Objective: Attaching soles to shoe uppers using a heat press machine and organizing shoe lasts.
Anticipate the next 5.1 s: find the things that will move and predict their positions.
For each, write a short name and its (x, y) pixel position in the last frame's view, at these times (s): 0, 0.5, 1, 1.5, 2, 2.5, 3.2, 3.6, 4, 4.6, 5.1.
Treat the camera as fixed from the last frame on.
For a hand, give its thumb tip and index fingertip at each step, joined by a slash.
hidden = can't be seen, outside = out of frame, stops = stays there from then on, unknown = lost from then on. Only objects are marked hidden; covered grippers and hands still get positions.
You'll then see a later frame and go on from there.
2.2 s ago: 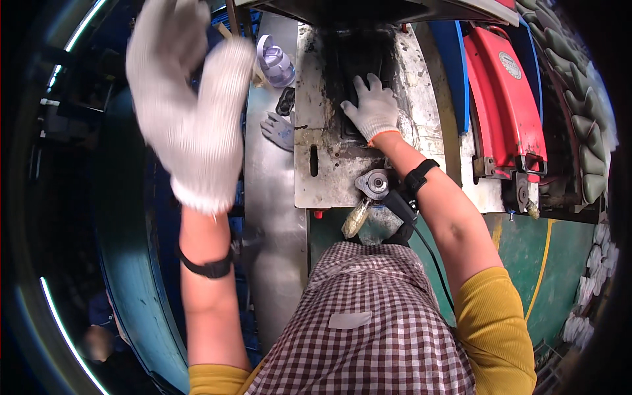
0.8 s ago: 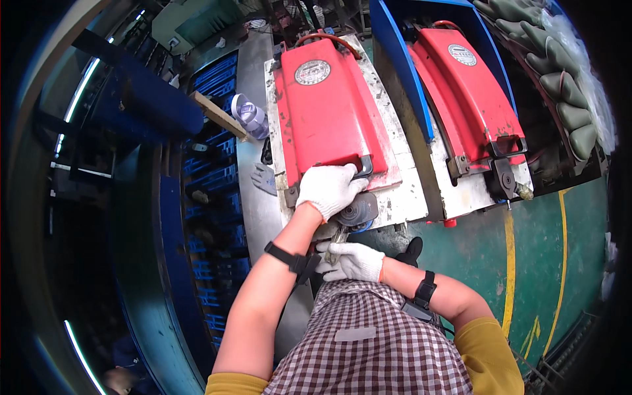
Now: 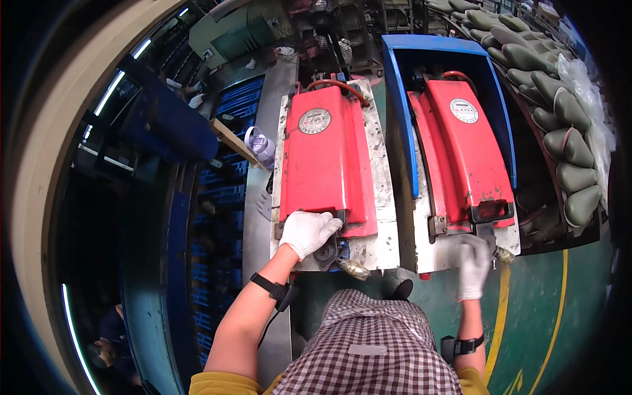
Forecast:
red press lid: (464, 150) (464, 150) (464, 150) (464, 150) (464, 150) (464, 150) (468, 149) (497, 123) (504, 101) (492, 84) (492, 84)
tape-wrapped press lever: (504, 255) (503, 252) (502, 253) (504, 252) (503, 252) (499, 254) (470, 277) stops
black shoe on green last: hidden hidden hidden hidden hidden hidden hidden hidden (476, 185) (313, 239) (233, 287)
left hand: (337, 223)/(327, 227) (337, 215)/(328, 222) (334, 215)/(326, 221) (333, 217)/(327, 220) (333, 218)/(325, 220) (331, 209)/(330, 210) (486, 233)/(497, 221) (524, 155)/(542, 134) (495, 163)/(505, 118) (266, 240)/(308, 214) (229, 275)/(245, 261)
right hand: (464, 247)/(465, 240) (502, 239)/(501, 243) (502, 241)/(501, 242) (503, 242)/(502, 241) (503, 242)/(501, 242) (497, 241)/(497, 243) (471, 285)/(474, 263) (461, 186)/(468, 176) (478, 168)/(474, 159) (367, 220)/(341, 217) (274, 255)/(265, 267)

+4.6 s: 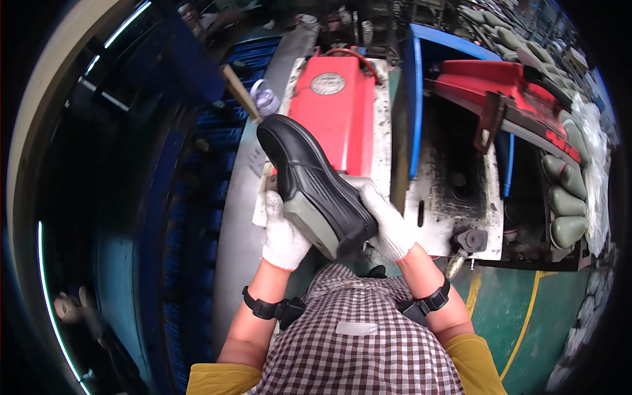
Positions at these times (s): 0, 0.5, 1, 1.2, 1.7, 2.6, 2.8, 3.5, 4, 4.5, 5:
red press lid: (509, 104) (509, 104) (509, 104) (509, 104) (509, 104) (509, 104) (509, 104) (509, 104) (509, 104) (509, 104) (429, 90)
black shoe on green last: (314, 186) (220, 233) (206, 238) (193, 223) (183, 207) (183, 207) (183, 207) hidden hidden hidden hidden
black shoe on green last: hidden hidden hidden hidden (173, 284) (180, 287) (183, 278) (217, 240) (358, 187) (398, 152) (396, 154)
left hand: (262, 189)/(306, 173) (215, 226)/(234, 214) (204, 231)/(208, 232) (188, 213)/(191, 218) (183, 237)/(170, 244) (180, 291)/(184, 291) (185, 276)/(190, 277) (213, 271)/(230, 248) (284, 222)/(271, 174) (308, 95)/(293, 52) (419, 54)/(414, 47)
right hand: (365, 184)/(339, 179) (265, 211)/(253, 224) (326, 236)/(315, 223) (334, 238)/(319, 225) (335, 235)/(322, 225) (337, 234)/(322, 223) (338, 233)/(323, 221) (300, 241)/(299, 229) (367, 218)/(383, 191) (385, 164)/(404, 141) (380, 170)/(402, 148)

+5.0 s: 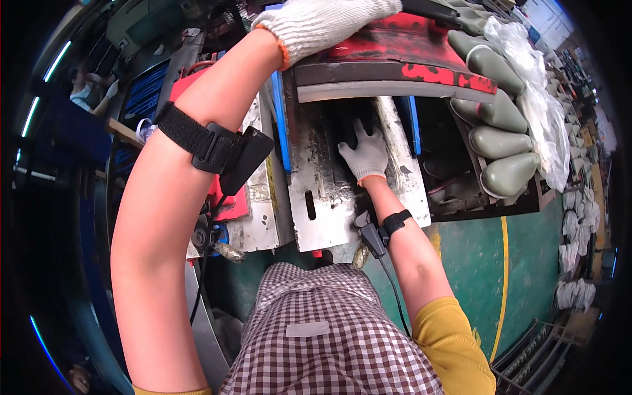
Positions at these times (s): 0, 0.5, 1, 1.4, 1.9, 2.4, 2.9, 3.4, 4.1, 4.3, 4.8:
red press lid: (193, 87) (193, 87) (193, 87) (193, 87) (169, 151) (183, 147) (188, 146) (187, 147) (135, 124) (130, 114) (129, 114)
red press lid: (390, 51) (374, 109) (358, 118) stops
tape-wrapped press lever: (229, 253) (229, 253) (229, 253) (229, 253) (229, 253) (224, 246) (209, 258) (204, 252) (193, 266) stops
tape-wrapped press lever: (360, 256) (360, 256) (371, 256) (406, 230) stops
left hand: (399, 8)/(383, 5) (388, 146)/(384, 129) (368, 201)/(362, 187) (366, 197)/(369, 178) (200, 201)/(197, 196) (222, 209)/(207, 207) (225, 204)/(210, 202) (225, 203)/(214, 199) (122, 136)/(99, 110) (124, 139)/(97, 102) (132, 234)/(126, 216)
right hand: (343, 146)/(360, 120) (418, 220)/(416, 222) (389, 245)/(367, 245) (432, 234)/(414, 234) (282, 231)/(282, 232) (218, 238)/(227, 239) (211, 242)/(216, 253) (197, 236)/(195, 238) (202, 181)/(213, 165) (192, 171)/(207, 143) (208, 167)/(209, 161)

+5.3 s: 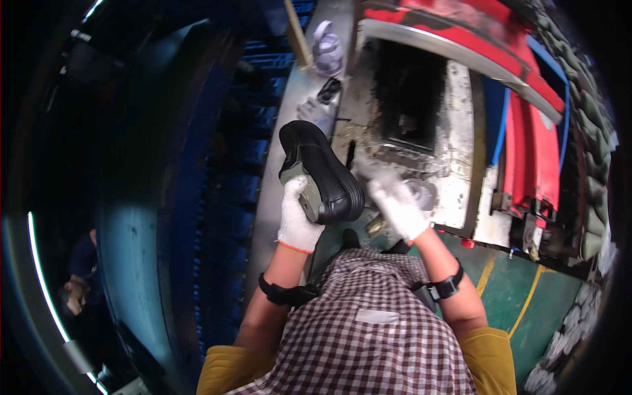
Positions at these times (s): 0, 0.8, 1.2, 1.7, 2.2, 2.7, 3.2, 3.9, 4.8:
red press lid: (464, 30) (464, 30) (464, 30) (464, 30) (464, 30) (464, 30) (464, 30) (485, 48) (416, 92)
black shoe on green last: (321, 173) (210, 169) (205, 175) hidden hidden hidden hidden hidden hidden
black shoe on green last: hidden hidden hidden (198, 258) (197, 262) (269, 219) (415, 108) (409, 96) hidden
left hand: (298, 180)/(310, 165) (208, 176)/(207, 186) (232, 150)/(216, 156) (207, 233)/(195, 238) (186, 258)/(192, 255) (258, 252)/(262, 222) (337, 142)/(300, 98) (495, 7)/outside (432, 175)/(416, 163)
right hand: (369, 183)/(366, 166) (409, 187)/(409, 171) (411, 186)/(412, 172) (417, 185)/(417, 172) (420, 183)/(421, 170) (375, 211)/(370, 193) (409, 110)/(425, 86) (391, 106)/(407, 86) (385, 222)/(365, 213)

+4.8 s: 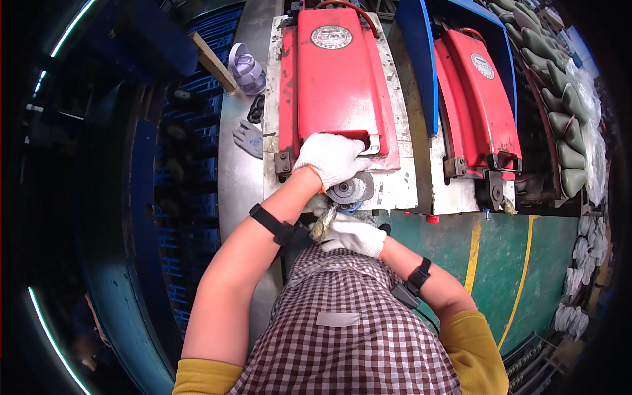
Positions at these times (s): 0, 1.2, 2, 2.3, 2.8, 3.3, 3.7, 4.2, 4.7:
red press lid: (336, 84) (318, 79) stops
red press lid: (479, 104) (479, 104) (462, 99) (461, 97) (516, 84) (496, 41) stops
tape-wrapped press lever: (323, 225) (374, 209) (374, 209) (374, 209) (374, 209) (374, 209) (374, 209) hidden hidden
tape-wrapped press lever: (509, 207) (503, 207) (490, 221) (475, 224) stops
black shoe on green last: hidden hidden hidden hidden (475, 124) (482, 129) (395, 132) (207, 236) (183, 235)
left hand: (368, 164)/(350, 155) (448, 178)/(452, 161) (484, 181)/(499, 167) (493, 176)/(510, 163) (566, 89)/(565, 73) (479, 58)/(460, 27) (348, 152)/(340, 138) (205, 246)/(207, 235) (171, 227)/(174, 231)
right hand: (333, 222)/(314, 217) (497, 192)/(495, 198) (479, 227)/(487, 216) (464, 236)/(478, 219) (467, 140)/(485, 118) (505, 135)/(484, 130) (450, 144)/(406, 138) (310, 209)/(301, 189) (360, 195)/(344, 178)

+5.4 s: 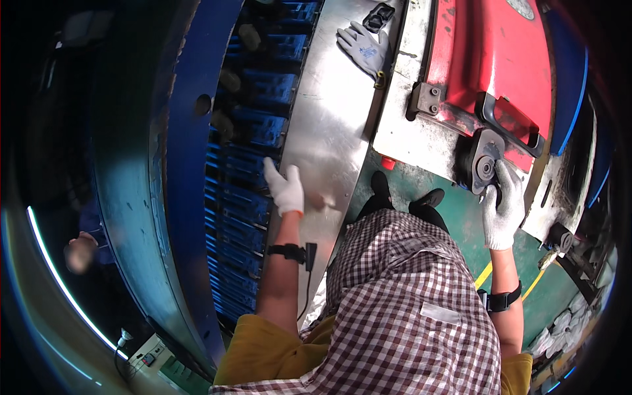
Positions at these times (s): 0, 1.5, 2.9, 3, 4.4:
black shoe on green last: hidden hidden (216, 211) (218, 210) (580, 140)
left hand: (291, 167)/(267, 159) (324, 181)/(298, 160) (201, 208)/(211, 201) (202, 211)/(211, 204) unknown
right hand: (495, 188)/(499, 162) (493, 172)/(496, 176) (517, 182)/(521, 175) (517, 182)/(522, 174) (568, 148)/(582, 138)

